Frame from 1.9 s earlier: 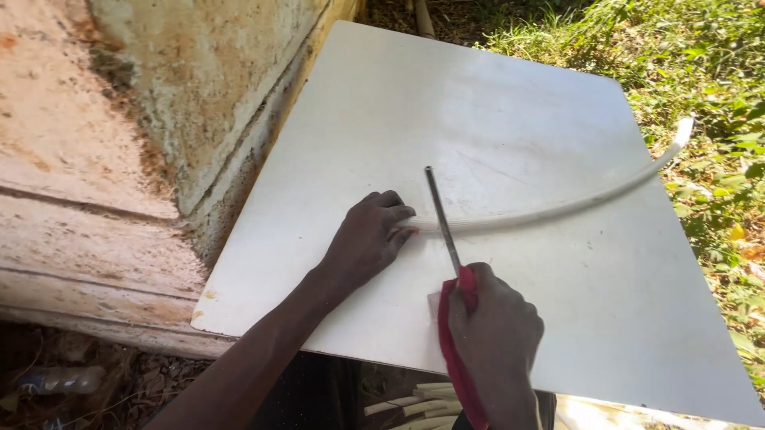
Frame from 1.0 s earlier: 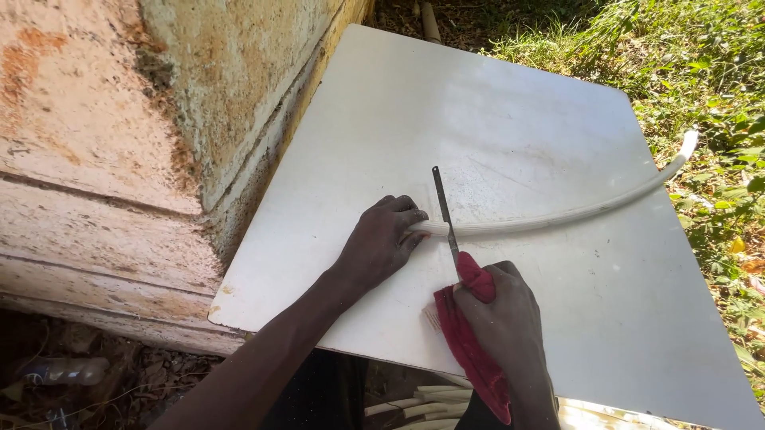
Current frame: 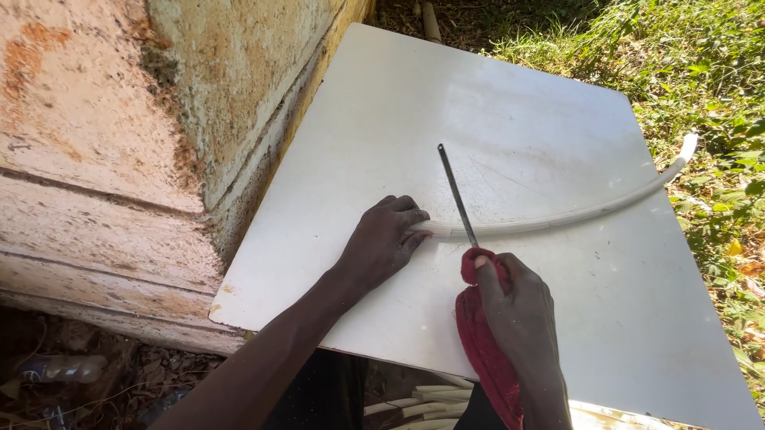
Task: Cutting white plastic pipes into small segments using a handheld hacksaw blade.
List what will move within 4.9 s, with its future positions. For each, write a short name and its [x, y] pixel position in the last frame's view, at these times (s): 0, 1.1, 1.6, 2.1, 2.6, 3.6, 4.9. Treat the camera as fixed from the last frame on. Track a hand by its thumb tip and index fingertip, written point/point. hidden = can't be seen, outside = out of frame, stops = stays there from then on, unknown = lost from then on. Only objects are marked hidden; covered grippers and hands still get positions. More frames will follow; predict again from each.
hacksaw blade: [463, 215] [454, 235] [451, 223] [450, 232] [440, 193] [443, 202] [463, 212]
red cloth: [480, 332] [454, 340] [448, 333] [445, 341] [436, 305] [452, 305] [465, 312]
long curved white pipe: [574, 217] [586, 217] [582, 212] [573, 207] stops
right hand: [485, 259]/[483, 290] [466, 282]/[467, 293] [462, 269]/[465, 269] [457, 283]/[463, 286] [445, 237]/[448, 250] [463, 250]/[474, 253] [477, 274]/[474, 260]

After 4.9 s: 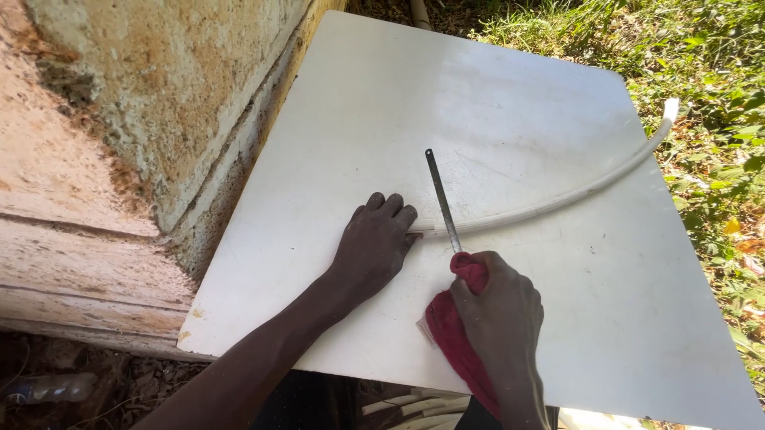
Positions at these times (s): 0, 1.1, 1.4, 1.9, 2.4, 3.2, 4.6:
hacksaw blade: [448, 217] hidden hidden [566, 283] [517, 290] [544, 261] [503, 236]
red cloth: [454, 325] [455, 307] [507, 338] outside [539, 351] [558, 349] [578, 373]
long curved white pipe: [568, 197] [605, 237] stops
left hand: [415, 234]/[407, 230] outside/[749, 428] outside [592, 333]/[591, 333] [532, 295]/[535, 332] [573, 265]/[572, 306] [524, 228]/[540, 250]
right hand: [465, 284]/[463, 267] [619, 422]/[628, 400] outside [547, 361]/[540, 333] [600, 294]/[557, 251] [564, 317]/[550, 309] [701, 329]/[639, 325]

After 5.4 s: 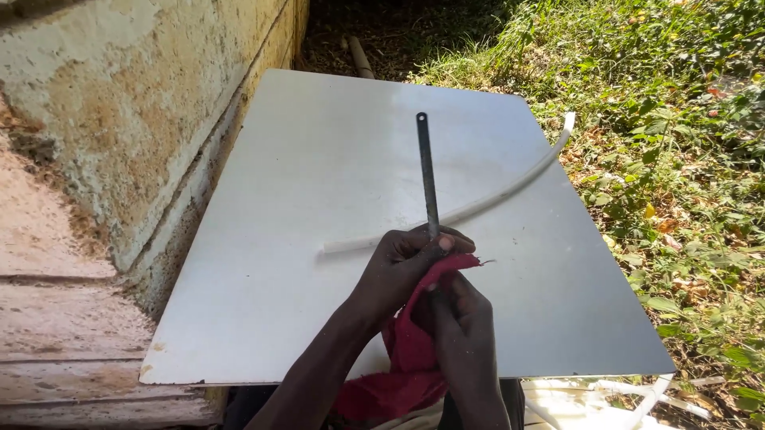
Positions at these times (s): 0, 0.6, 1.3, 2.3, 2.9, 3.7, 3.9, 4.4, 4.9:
hacksaw blade: [432, 209] [449, 195] [391, 182] [416, 168] [412, 167] [391, 164] [376, 178] [370, 180] [446, 202]
red cloth: [410, 340] [437, 336] [417, 332] [416, 320] [419, 318] [444, 293] [450, 303] [415, 325] [434, 322]
left hand: [453, 236]/[472, 260] [441, 258]/[435, 252] [421, 226]/[422, 244] [429, 235]/[428, 247] [417, 227]/[418, 233] [432, 226]/[433, 237] [425, 222]/[419, 239] [394, 220]/[396, 231] [431, 267]/[424, 274]
right hand: [431, 282]/[422, 302] [463, 279]/[434, 262] [429, 292]/[430, 299] [441, 296]/[416, 305] [447, 308]/[455, 316] [400, 327]/[384, 311] [395, 322]/[413, 268] [481, 321]/[458, 322] [454, 269]/[463, 279]

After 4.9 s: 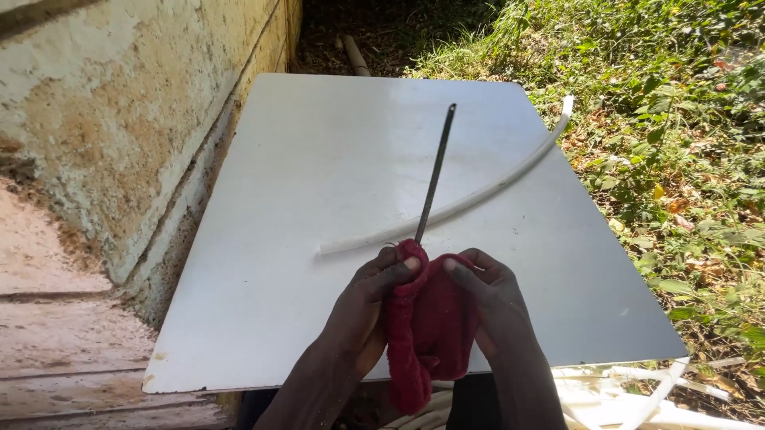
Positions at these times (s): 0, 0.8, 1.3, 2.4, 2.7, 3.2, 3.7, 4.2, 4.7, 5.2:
hacksaw blade: [430, 195] [378, 189] [404, 196] [361, 184] [336, 162] [379, 188] [409, 184] [391, 186] [433, 204] [417, 218]
red cloth: [427, 317] [417, 306] [444, 301] [436, 309] [433, 301] [428, 288] [436, 282] [429, 291] [436, 304] [431, 320]
left hand: [420, 261]/[413, 269] [405, 245]/[405, 265] [422, 261]/[443, 268] [399, 231]/[407, 236] [389, 217]/[380, 227] [411, 255]/[405, 265] [423, 264]/[444, 258] [421, 252]/[429, 250] [444, 272]/[441, 275] [417, 220]/[416, 233]
right hand: [446, 261]/[456, 271] [447, 332]/[414, 277] [435, 286]/[433, 268] [452, 339]/[446, 318] [432, 370]/[424, 360] [442, 318]/[418, 320] [426, 294]/[455, 237] [424, 303]/[465, 254] [420, 298]/[413, 279] [423, 292]/[425, 315]

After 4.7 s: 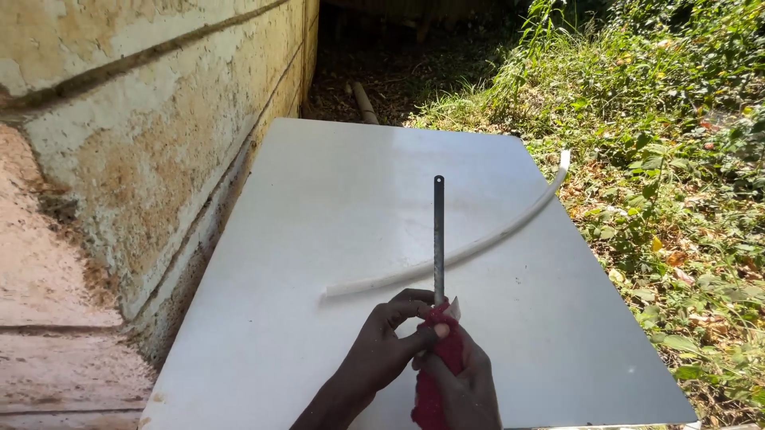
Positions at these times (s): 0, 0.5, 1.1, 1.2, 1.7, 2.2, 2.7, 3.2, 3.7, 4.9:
hacksaw blade: [439, 257] [423, 269] [422, 279] [419, 280] [405, 276] [412, 259] [402, 254] [403, 254] [436, 250] [401, 259]
red cloth: [440, 358] [433, 373] [424, 387] [425, 387] [415, 379] [423, 359] [420, 355] [419, 355] [448, 345] [423, 304]
long curved white pipe: [475, 248] [475, 248] [475, 248] [475, 248] [475, 248] [475, 248] [475, 248] [475, 248] [475, 248] [484, 234]
left hand: [448, 326]/[445, 329] [423, 272]/[422, 284] [421, 281]/[420, 301] [419, 283]/[419, 301] [420, 336]/[424, 333] [425, 325]/[430, 313] [421, 320]/[410, 314] [418, 325]/[414, 317] [347, 289]/[352, 268] [397, 267]/[383, 266]
right hand: [423, 350]/[417, 330] [426, 343]/[427, 367] [413, 353]/[401, 364] [418, 351]/[402, 351] [421, 331]/[405, 361] [439, 316]/[471, 320] [434, 320]/[436, 345] [407, 348]/[414, 314] [441, 319]/[435, 327] [422, 311]/[434, 323]

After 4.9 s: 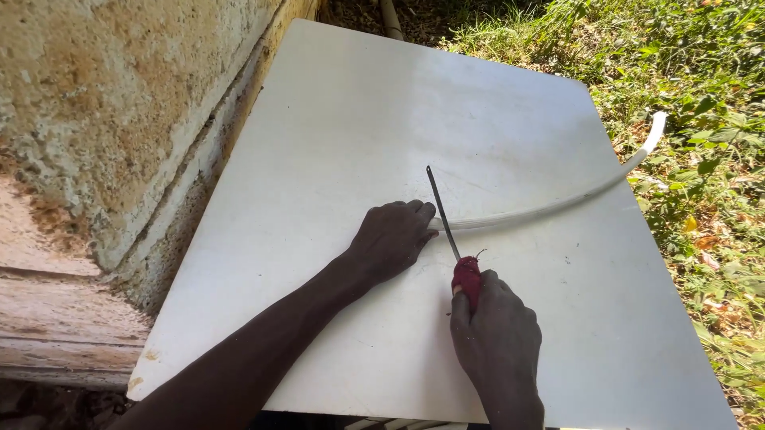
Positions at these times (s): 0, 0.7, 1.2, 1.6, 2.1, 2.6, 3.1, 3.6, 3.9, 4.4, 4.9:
hacksaw blade: [446, 226] [439, 211] [440, 223] [442, 226] [433, 200] [432, 201] [441, 229] [427, 193] [434, 206] [426, 190] [439, 228]
red cloth: [466, 283] [451, 258] [455, 274] [456, 279] [448, 244] [450, 249] [458, 281] [444, 237] [452, 256] [440, 236] [454, 281]
long curved white pipe: [550, 208] [548, 209] [549, 209] [548, 205] [542, 199] [539, 195] [537, 195] [538, 189] [534, 195] [539, 198] [544, 204]
left hand: [435, 232]/[419, 229] [428, 233]/[430, 221] [425, 232]/[429, 219] [425, 230]/[427, 218] [425, 233]/[416, 234] [429, 228]/[414, 228] [428, 224]/[412, 229] [424, 228]/[426, 221] [423, 223]/[429, 215] [416, 225]/[408, 231] [425, 221]/[428, 213]
right hand: [464, 292]/[476, 306] [450, 261]/[460, 270] [457, 277]/[463, 288] [458, 286]/[467, 293] [446, 246]/[451, 253] [446, 248]/[451, 259] [454, 283]/[467, 304] [442, 241]/[450, 253] [446, 259]/[458, 272] [435, 238]/[443, 254] [452, 286]/[460, 301]

